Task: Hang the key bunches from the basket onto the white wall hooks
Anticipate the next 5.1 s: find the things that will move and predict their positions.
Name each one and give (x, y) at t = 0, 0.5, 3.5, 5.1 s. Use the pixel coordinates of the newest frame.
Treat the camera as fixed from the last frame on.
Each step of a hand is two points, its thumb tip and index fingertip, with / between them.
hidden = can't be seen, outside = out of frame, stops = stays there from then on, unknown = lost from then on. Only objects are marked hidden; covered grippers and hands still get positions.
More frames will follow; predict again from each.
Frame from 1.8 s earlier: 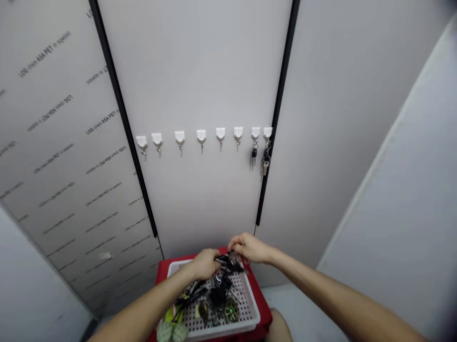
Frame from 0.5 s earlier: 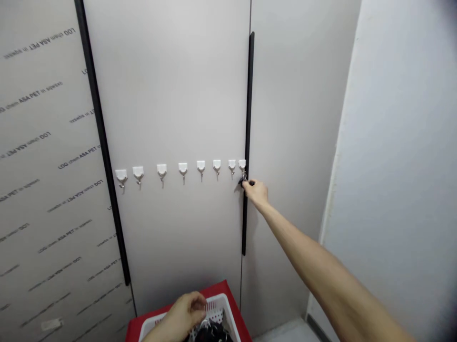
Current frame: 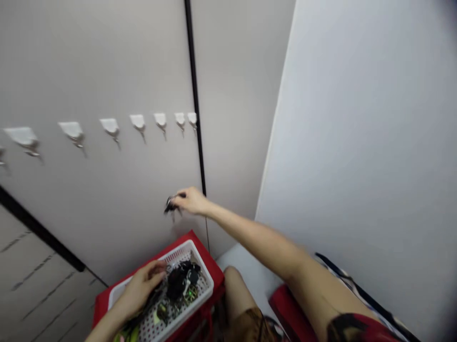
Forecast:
white plastic basket: (164, 296) (162, 317) (159, 298) (159, 298)
key bunch with black strap and green charms: (134, 325) (134, 325) (134, 325) (127, 331)
left hand: (169, 272)/(170, 267) (130, 288)/(131, 286) unknown
right hand: (172, 200)/(174, 206) (174, 275)/(174, 265) (137, 228)/(150, 246) (147, 281)/(145, 283)

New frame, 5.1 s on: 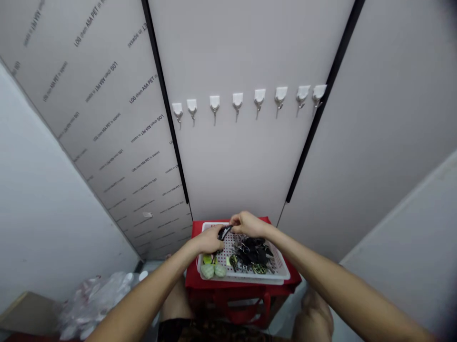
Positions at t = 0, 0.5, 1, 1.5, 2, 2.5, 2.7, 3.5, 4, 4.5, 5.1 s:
key bunch with black strap and green charms: (214, 254) (217, 192) (180, 161) (185, 167) (183, 159) stops
key bunch with silver clip: hidden hidden hidden hidden hidden (238, 246) (237, 245) (224, 196) (196, 138) (195, 145) (197, 144)
left hand: (223, 243)/(229, 231) (214, 165)/(216, 169) (171, 122)/(175, 127) (179, 132)/(184, 138) (210, 193)/(214, 191) (231, 248)/(235, 250) (230, 247)/(235, 248) (228, 198)/(232, 197) (195, 135)/(198, 141) (198, 156)/(194, 150) (230, 258)/(233, 249)
right hand: (233, 230)/(231, 231) (212, 153)/(212, 152) (171, 111)/(178, 113) (179, 123)/(181, 124) (233, 224)/(229, 223) (241, 240)/(245, 242) (240, 239)/(241, 238) (219, 185)/(216, 184) (186, 118)/(192, 116) (197, 132)/(201, 134) (243, 253)/(239, 243)

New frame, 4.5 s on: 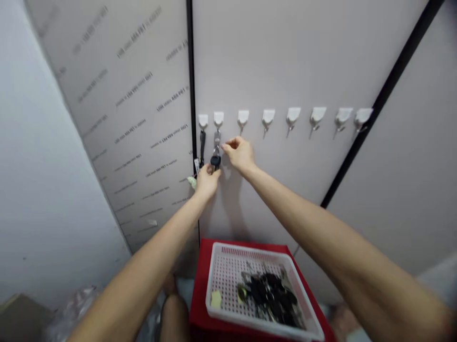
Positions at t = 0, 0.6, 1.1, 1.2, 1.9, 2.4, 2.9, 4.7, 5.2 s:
key bunch with round wheel charm: (243, 293) (247, 288) (252, 279) (252, 282) (248, 274) (240, 263) (249, 178) (239, 155) (239, 155)
bunch of black-headed keys: hidden hidden hidden hidden hidden hidden hidden (263, 286) (244, 280)
left hand: (219, 171)/(214, 164) (245, 298)/(248, 285) (247, 277)/(243, 274) (245, 266)/(241, 263) (237, 247)/(231, 244) (236, 235)/(230, 235) (242, 180)/(249, 166) (252, 272)/(258, 266) (239, 272)/(244, 263)
right hand: (222, 147)/(225, 149) (262, 294)/(256, 279) (268, 274)/(261, 269) (267, 278)/(260, 276) (250, 272)/(247, 272) (248, 255)/(247, 257) (253, 161)/(253, 162) (266, 263)/(257, 264) (255, 275)/(253, 279)

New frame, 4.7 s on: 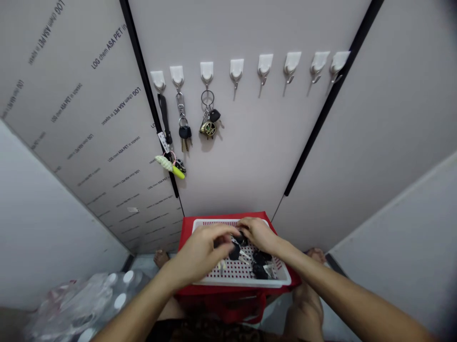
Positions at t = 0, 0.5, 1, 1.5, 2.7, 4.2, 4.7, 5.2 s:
white plastic basket: (239, 255) (239, 255) (239, 255) (231, 237) (235, 240) stops
bunch of small black-headed keys: hidden hidden hidden (248, 218) (233, 110) stops
bunch of black-headed keys: (234, 251) (223, 248) (218, 230) (218, 230) (218, 230) (234, 183) (262, 93) (260, 104)
left hand: (225, 240)/(230, 234) (218, 241)/(223, 233) (220, 231)/(225, 223) (194, 215)/(199, 204) (234, 121)/(233, 115) (231, 176)/(232, 172) (262, 111)/(262, 88) (246, 155)/(249, 137)
right hand: (242, 229)/(235, 231) (233, 242)/(231, 245) (240, 222)/(239, 226) (250, 208)/(249, 213) (241, 89)/(236, 88) (238, 174)/(236, 177) (271, 74)/(272, 77) (275, 99)/(270, 97)

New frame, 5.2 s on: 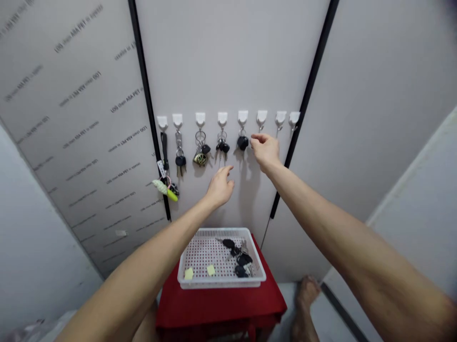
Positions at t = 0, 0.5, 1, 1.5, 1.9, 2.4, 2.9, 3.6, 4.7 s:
bunch of black-headed keys: (231, 246) (231, 246) (232, 246) (257, 187) (263, 136) (258, 143) stops
bunch of black-headed keys: (243, 258) (243, 258) (243, 258) (243, 258) (243, 258) (243, 258) (243, 259) (249, 226) (278, 141)
left hand: (230, 183)/(233, 168) (224, 251)/(231, 242) (229, 248)/(233, 238) (252, 193)/(255, 181) (263, 149)/(263, 137) (245, 184)/(245, 173) (237, 262)/(240, 256) (243, 228)/(245, 222) (266, 175)/(267, 162)
right hand: (251, 142)/(248, 139) (235, 247)/(234, 246) (236, 240)/(229, 239) (259, 176)/(255, 174) (269, 125)/(266, 123) (268, 148)/(264, 142) (250, 256)/(241, 255) (252, 218)/(251, 223) (289, 132)/(284, 132)

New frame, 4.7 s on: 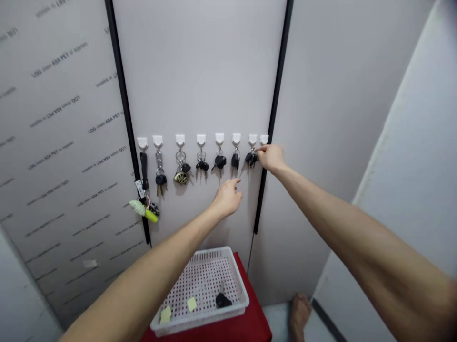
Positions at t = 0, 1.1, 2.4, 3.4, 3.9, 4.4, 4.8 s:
key bunch with black strap and green charms: (144, 195) (144, 195) (144, 195) (149, 194) (115, 180) (164, 287) (167, 289)
key bunch with silver clip: (161, 177) (161, 177) (161, 177) (158, 171) (140, 141) (186, 244) (185, 256)
key bunch with round wheel charm: (182, 172) (182, 172) (182, 172) (177, 169) (163, 154) (202, 256) (213, 287)
bunch of black-headed keys: (223, 300) (224, 266) (264, 156) stops
left hand: (240, 191)/(241, 178) (222, 269)/(230, 265) (205, 222)/(202, 209) (160, 176)/(147, 169) (137, 137)/(141, 139) (185, 235)/(191, 236) (186, 256)/(189, 252)
right hand: (259, 151)/(256, 151) (226, 260)/(223, 264) (231, 214)/(223, 205) (174, 170)/(181, 162) (166, 137)/(162, 135) (204, 247)/(195, 246) (211, 224)/(205, 220)

